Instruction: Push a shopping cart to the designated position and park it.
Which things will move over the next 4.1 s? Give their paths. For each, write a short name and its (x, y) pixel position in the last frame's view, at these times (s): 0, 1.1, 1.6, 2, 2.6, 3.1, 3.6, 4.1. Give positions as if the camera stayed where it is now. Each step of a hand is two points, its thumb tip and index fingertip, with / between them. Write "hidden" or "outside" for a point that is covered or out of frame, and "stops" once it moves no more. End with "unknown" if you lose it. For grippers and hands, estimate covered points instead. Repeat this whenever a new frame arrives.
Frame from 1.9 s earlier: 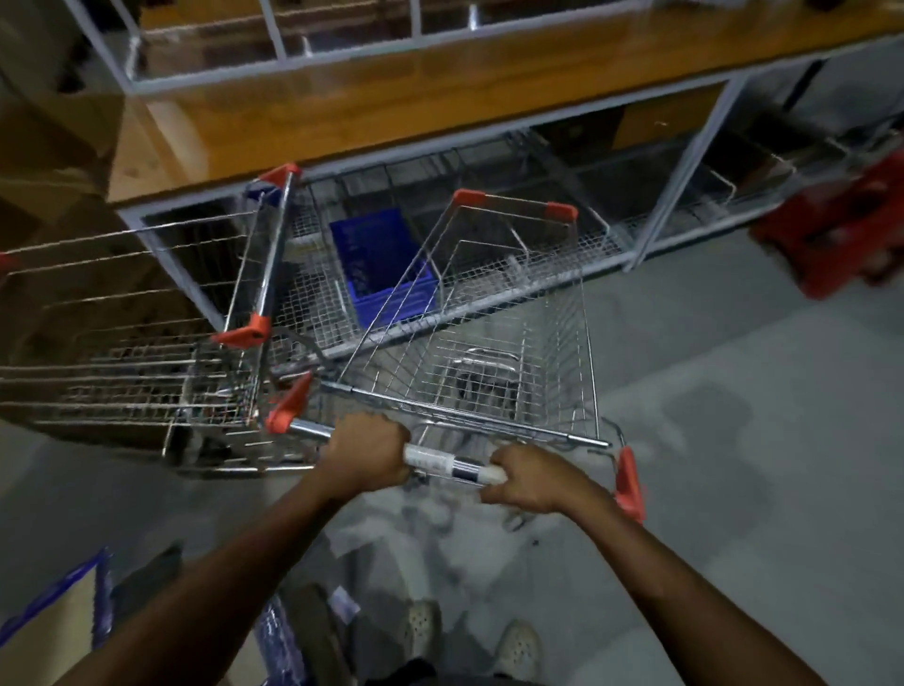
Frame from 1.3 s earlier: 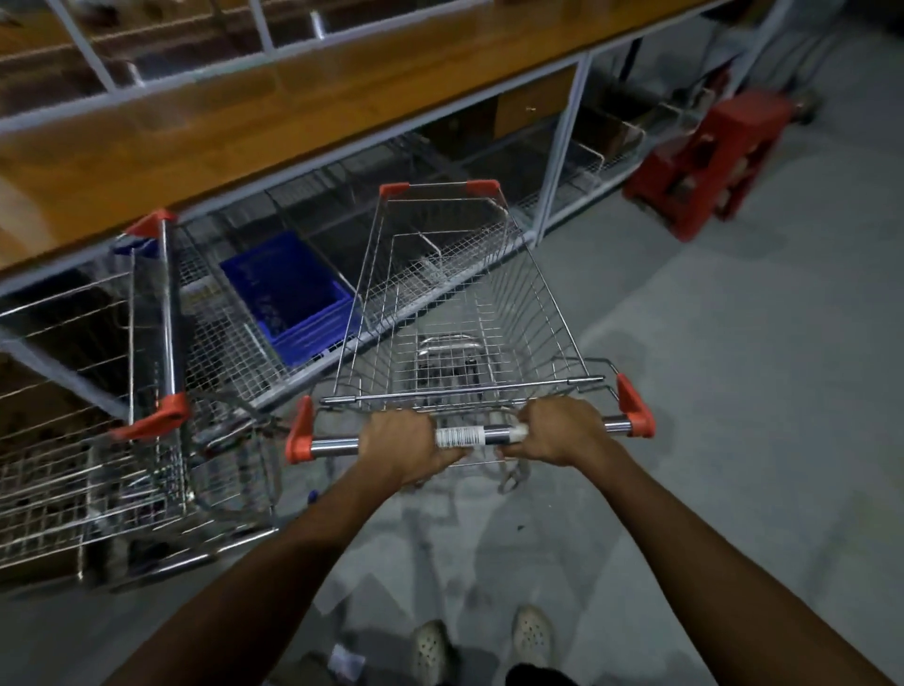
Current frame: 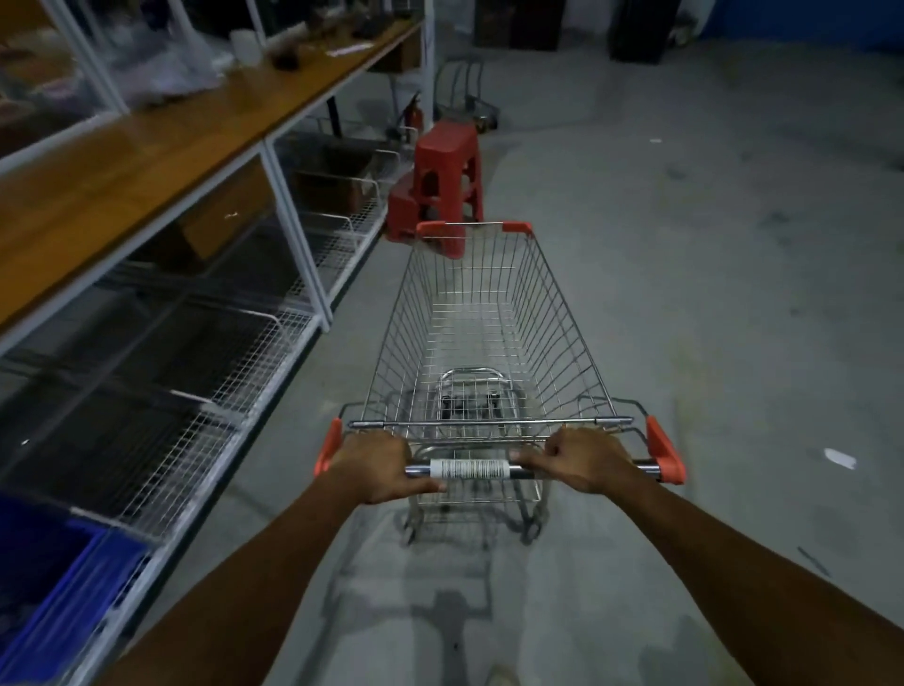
wire shopping cart with barcode label on handle: (477, 361) (521, 193) (536, 160) (541, 133) (545, 99) (575, 82) (632, 64) (667, 57)
left hand: (448, 483)/(387, 481) (479, 243)/(446, 246) (491, 201)/(464, 206) (501, 169)/(473, 179) (514, 130)/(494, 138) (542, 108)/(526, 113) (597, 87)/(580, 99) (629, 78)/(616, 87)
right hand: (511, 449)/(563, 473) (510, 247)/(545, 271) (522, 205)/(550, 223) (529, 177)/(556, 189) (539, 135)/(565, 151) (565, 114)/(587, 129) (618, 89)/(637, 108) (649, 77)/(664, 96)

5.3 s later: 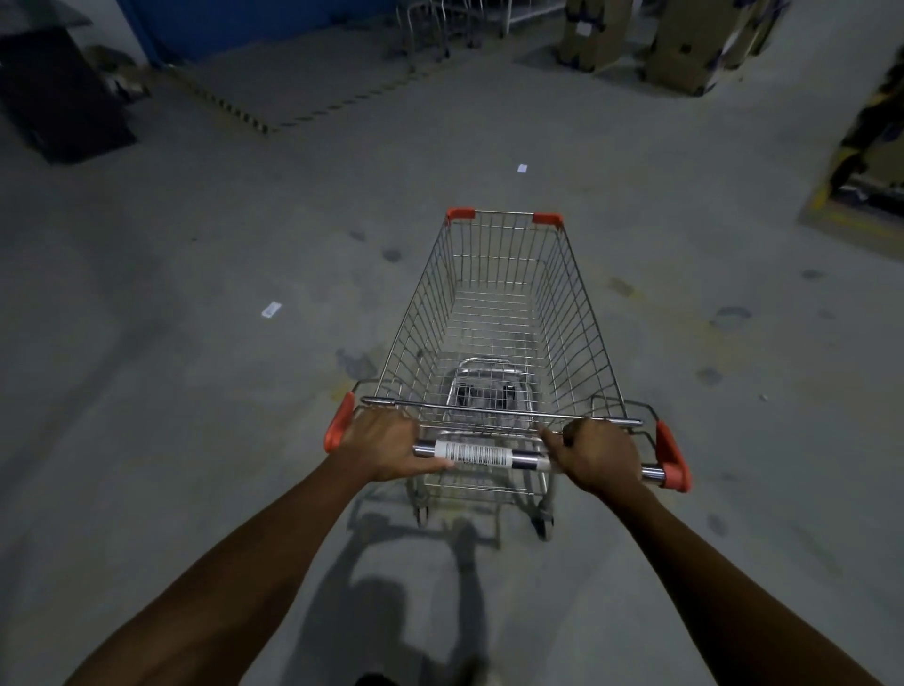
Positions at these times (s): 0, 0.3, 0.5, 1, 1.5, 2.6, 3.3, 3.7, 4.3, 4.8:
wire shopping cart with barcode label on handle: (492, 347) (469, 258) (456, 214) (457, 140) (480, 89) (475, 25) outside outside outside outside
left hand: (456, 465)/(409, 446) (431, 336)/(400, 336) (422, 283)/(394, 282) (426, 184)/(402, 193) (456, 122)/(440, 140) (462, 43)/(444, 58) (477, 18)/(464, 35) outside/(460, 14) outside outside
right hand: (540, 425)/(571, 458) (513, 319)/(533, 347) (494, 270)/(510, 293) (486, 181)/(494, 199) (507, 118)/(513, 129) (496, 49)/(504, 63) (504, 19)/(511, 26) (490, 7)/(500, 13) outside outside

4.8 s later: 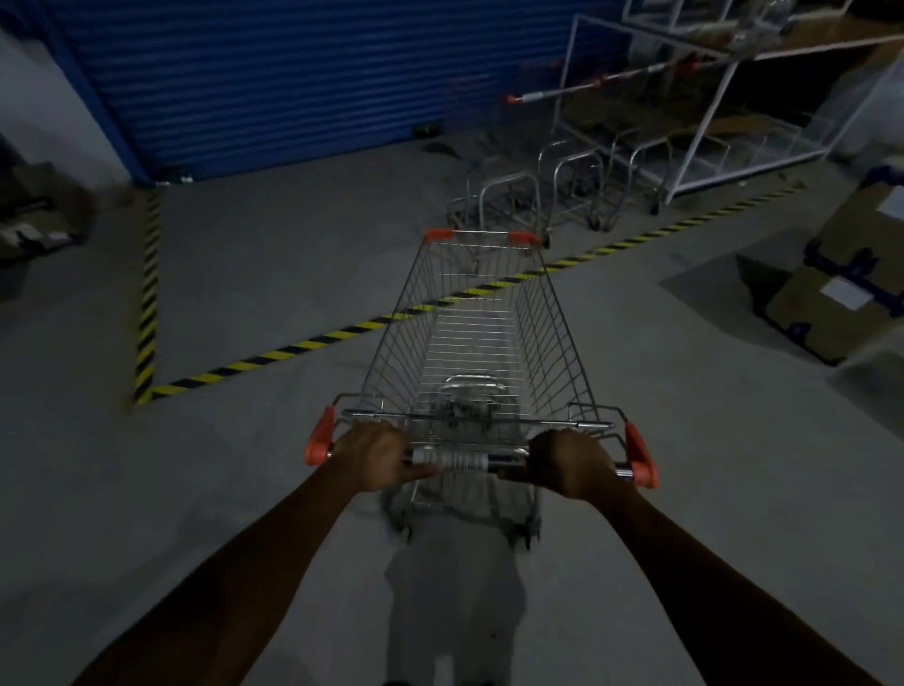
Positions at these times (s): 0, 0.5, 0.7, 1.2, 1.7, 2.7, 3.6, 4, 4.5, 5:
wire shopping cart with barcode label on handle: (476, 356) (442, 234) (425, 199) (410, 150) (409, 112) (393, 78) (400, 72) (404, 70) (404, 70) hidden
left hand: (440, 470)/(393, 465) (424, 315)/(390, 323) (410, 271)/(383, 282) (403, 211)/(384, 222) (403, 168)/(379, 182) (400, 121)/(386, 136) (401, 109)/(394, 119) (345, 73)/(342, 86) (285, 72)/(277, 87) (260, 261)/(264, 284)
right hand: (502, 474)/(542, 470) (465, 309)/(498, 319) (447, 271)/(480, 280) (433, 204)/(461, 217) (429, 165)/(448, 174) (421, 121)/(438, 127) (415, 101)/(432, 109) (373, 103)/(375, 112) (347, 188)/(345, 193) (238, 142)/(215, 164)

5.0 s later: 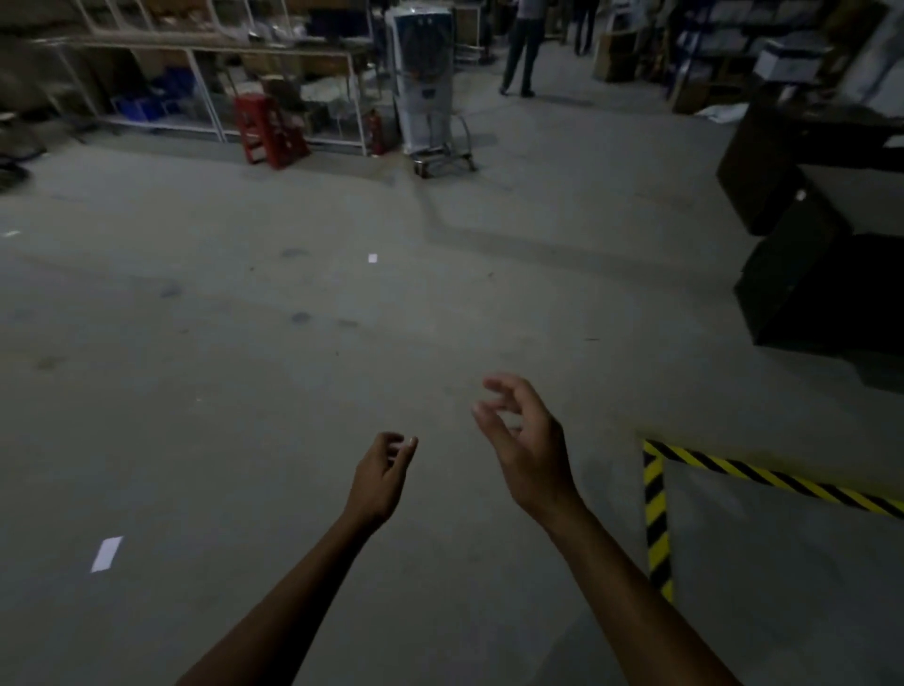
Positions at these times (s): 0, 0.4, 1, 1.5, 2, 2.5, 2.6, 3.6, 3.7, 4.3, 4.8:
left hand: (414, 438)/(407, 444) (405, 345)/(401, 358) (344, 87)/(338, 85) (296, 126)/(289, 134) (278, 146)/(272, 166) (220, 53)/(210, 58) (203, 38)/(193, 42) (156, 88)/(157, 96) (147, 74)/(147, 80) (83, 15)/(77, 17) (92, 65)/(94, 72)
right hand: (478, 403)/(482, 379) (466, 187)/(460, 172) (413, 224)/(416, 222) (339, 137)/(340, 142) (286, 60)/(282, 56) (257, 101)/(258, 99) (251, 111)/(253, 111) (164, 22)/(162, 22) (158, 25)/(157, 27) (127, 61)/(134, 67) (88, 12)/(87, 10)

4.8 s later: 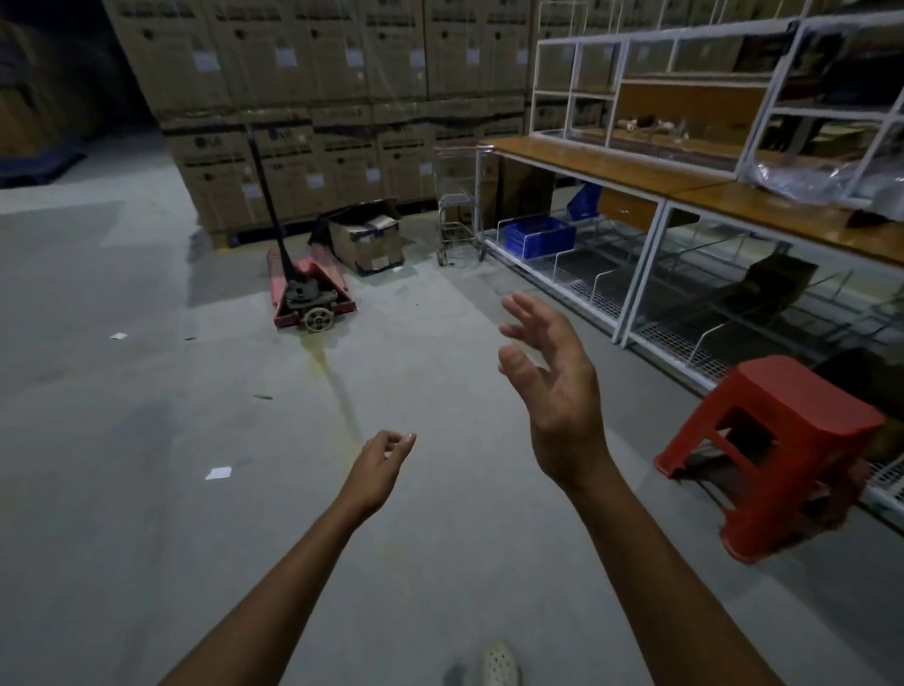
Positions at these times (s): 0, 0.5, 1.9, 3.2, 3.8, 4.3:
wire shopping cart with plain chrome handle: (459, 206) (459, 206) (459, 206) (459, 206) (459, 206) (454, 140)
left hand: (412, 434)/(410, 445) (417, 219)/(413, 221) (435, 134)/(433, 135) (455, 131)/(453, 138) (455, 125)/(450, 127) (455, 153)/(451, 151)
right hand: (508, 341)/(514, 292) (467, 255)/(474, 255) (451, 160)/(455, 166) (465, 133)/(467, 132) (463, 144)/(464, 146) (465, 146)/(469, 147)

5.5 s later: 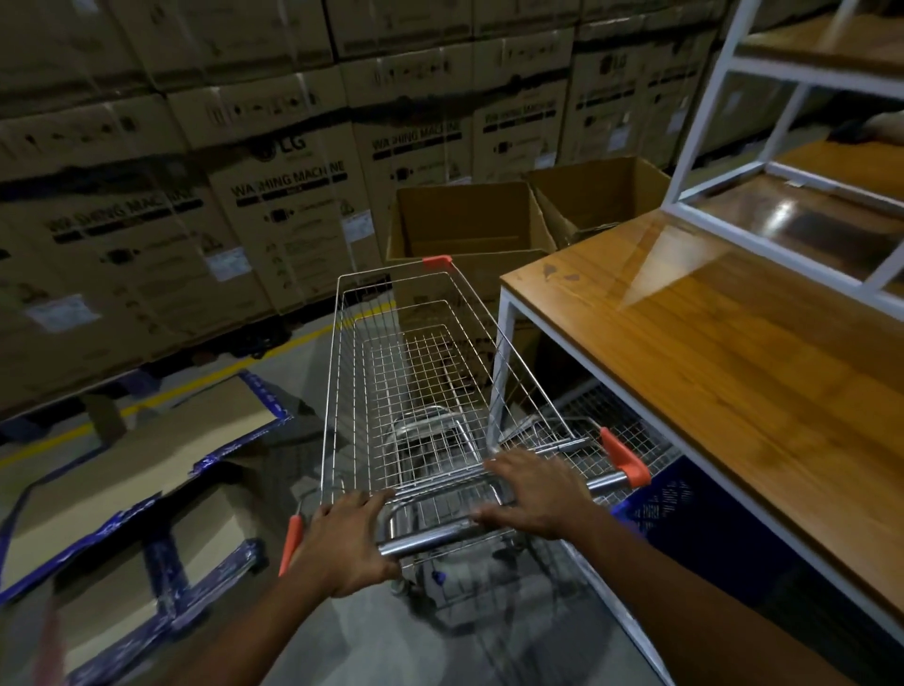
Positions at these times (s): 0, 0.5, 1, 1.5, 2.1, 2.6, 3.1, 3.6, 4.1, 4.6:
wire shopping cart with plain chrome handle: (431, 410) (382, 466) (377, 592) outside outside hidden hidden hidden hidden hidden
left hand: (403, 564)/(393, 482) (356, 659)/(364, 548) outside outside outside unknown
right hand: (472, 510)/(481, 456) (435, 601)/(468, 535) outside outside outside unknown

